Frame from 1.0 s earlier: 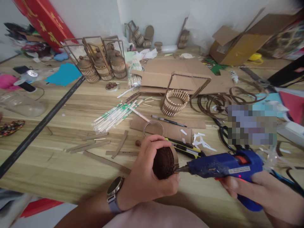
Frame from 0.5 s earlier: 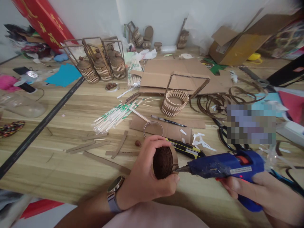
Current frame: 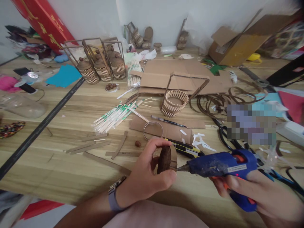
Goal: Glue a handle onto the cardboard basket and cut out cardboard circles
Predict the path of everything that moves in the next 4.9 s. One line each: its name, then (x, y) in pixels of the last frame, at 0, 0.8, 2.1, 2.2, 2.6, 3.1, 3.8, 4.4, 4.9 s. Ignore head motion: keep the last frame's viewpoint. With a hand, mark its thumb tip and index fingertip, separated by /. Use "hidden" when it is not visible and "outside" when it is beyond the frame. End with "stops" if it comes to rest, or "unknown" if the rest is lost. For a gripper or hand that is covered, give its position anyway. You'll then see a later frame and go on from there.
blue hot glue gun: (226, 166) (222, 163) (210, 146) (210, 147) (208, 147) (208, 147) (207, 147) (198, 147) (183, 145)
round dark brown woven lid: (167, 161) (163, 164) (169, 167) (169, 167) (167, 163) (166, 159) (166, 165) (162, 157) (161, 157)
left hand: (174, 176)/(172, 147) (165, 167)/(167, 147) (172, 177)/(178, 163) (172, 179)/(178, 163) (168, 180)/(176, 160) (173, 180)/(175, 159) (163, 178)/(171, 155) (163, 170)/(163, 170) (163, 175)/(169, 175)
right hand: (221, 177)/(218, 191) (223, 169)/(219, 184) (207, 147)/(206, 161) (205, 147)/(204, 160) (205, 149)/(203, 161) (207, 150)/(204, 162) (206, 150)/(203, 162) (197, 148)/(193, 161) (181, 145)/(178, 154)

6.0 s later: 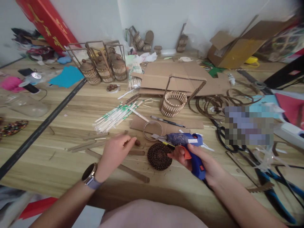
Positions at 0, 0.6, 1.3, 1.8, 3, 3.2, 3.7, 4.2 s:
blue hot glue gun: (188, 143) (194, 145) (194, 150) (192, 152) stops
small brown wooden bead: (137, 143) (149, 144) (152, 138) stops
left hand: (132, 138)/(131, 145) (149, 148)/(153, 139) (156, 146)/(154, 134) (157, 145)/(154, 135) stops
right hand: (186, 144)/(184, 155) (189, 149)/(182, 155) (185, 154)/(180, 163) (182, 155)/(182, 165) (182, 155)/(187, 167) (182, 154)/(187, 166) (180, 153)/(187, 165) (180, 156)/(181, 160)

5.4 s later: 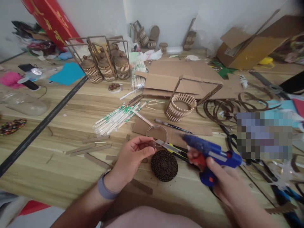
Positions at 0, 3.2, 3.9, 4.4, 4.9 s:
yellow and black utility knife: (182, 153) (182, 153) (181, 152) (190, 157) (201, 157)
left hand: (157, 149)/(152, 141) (164, 165)/(169, 170) (165, 168)/(170, 167) stops
right hand: (201, 157)/(193, 158) (282, 169)/(277, 163) (180, 154)/(179, 141) (194, 160)/(192, 154) unknown

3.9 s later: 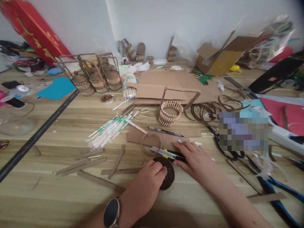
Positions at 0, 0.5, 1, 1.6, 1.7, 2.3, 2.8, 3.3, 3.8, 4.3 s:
round dark brown woven lid: (162, 173) (162, 173) (162, 173) (162, 172) (162, 169) (166, 164) (166, 164) (163, 168) (164, 169) (164, 173)
small brown wooden bead: hidden hidden hidden hidden (162, 168) (170, 164) (169, 165) (165, 170) (165, 171) (166, 177)
yellow and black utility knife: (177, 156) (185, 161) (194, 159) (208, 157) stops
left hand: (162, 176)/(167, 173) (162, 177)/(166, 174) (161, 175)/(166, 174) (148, 160)/(150, 165) (150, 159)/(153, 159) (161, 167)/(164, 160) (160, 167)/(164, 159) (161, 167)/(161, 159) (162, 171)/(161, 161) (164, 176)/(161, 165)
right hand: (175, 159)/(173, 146) (188, 163)/(186, 157) unknown

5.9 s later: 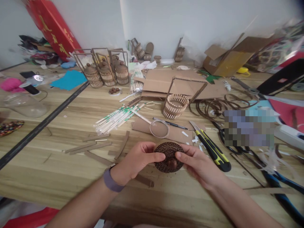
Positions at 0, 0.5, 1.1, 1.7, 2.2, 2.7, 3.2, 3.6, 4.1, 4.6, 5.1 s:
round dark brown woven lid: (169, 157) (169, 147) (170, 153) (170, 156) (170, 153) (168, 154) (170, 149) (169, 149) (170, 150) (170, 156) (169, 151)
small brown wooden bead: (172, 164) (172, 150) (173, 158) (172, 164) (170, 158) (169, 158) (172, 152) (171, 151) (172, 154) (171, 160) (169, 156)
left hand: (170, 156)/(167, 156) (167, 149)/(167, 146) (167, 147)/(169, 151) (166, 146)/(167, 154) (171, 156)/(168, 148) (169, 155)/(166, 146) (169, 152)/(168, 147) (167, 149)/(168, 148) (166, 146)/(169, 149) (166, 146)/(167, 152) (168, 152)/(166, 145)
right hand: (174, 152)/(168, 154) (176, 144)/(169, 146) (177, 142)/(168, 147) (177, 145)/(168, 150) (177, 144)/(167, 149) (172, 149)/(166, 154) (176, 145)/(171, 147) (176, 145)/(173, 148) (177, 144)/(172, 148) (177, 144)/(169, 149) (174, 146)/(168, 145)

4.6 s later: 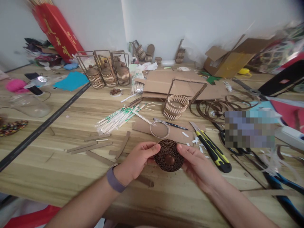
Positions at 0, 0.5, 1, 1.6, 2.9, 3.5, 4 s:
round dark brown woven lid: (169, 156) (168, 151) (169, 149) (168, 148) (168, 149) (167, 145) (165, 143)
small brown wooden bead: (170, 160) (169, 156) (171, 153) (169, 151) (170, 152) (168, 148) (168, 146)
left hand: (165, 146)/(167, 152) (168, 152)/(166, 145) (166, 150)/(165, 145) (168, 152)/(165, 144) (164, 146)/(166, 145) (162, 141)/(164, 144) (159, 136)/(161, 143)
right hand: (176, 144)/(168, 149) (173, 146)/(167, 146) (176, 145)/(171, 145) (177, 144)/(172, 146) (178, 143)/(173, 147) (180, 142)/(175, 148) (178, 144)/(171, 147)

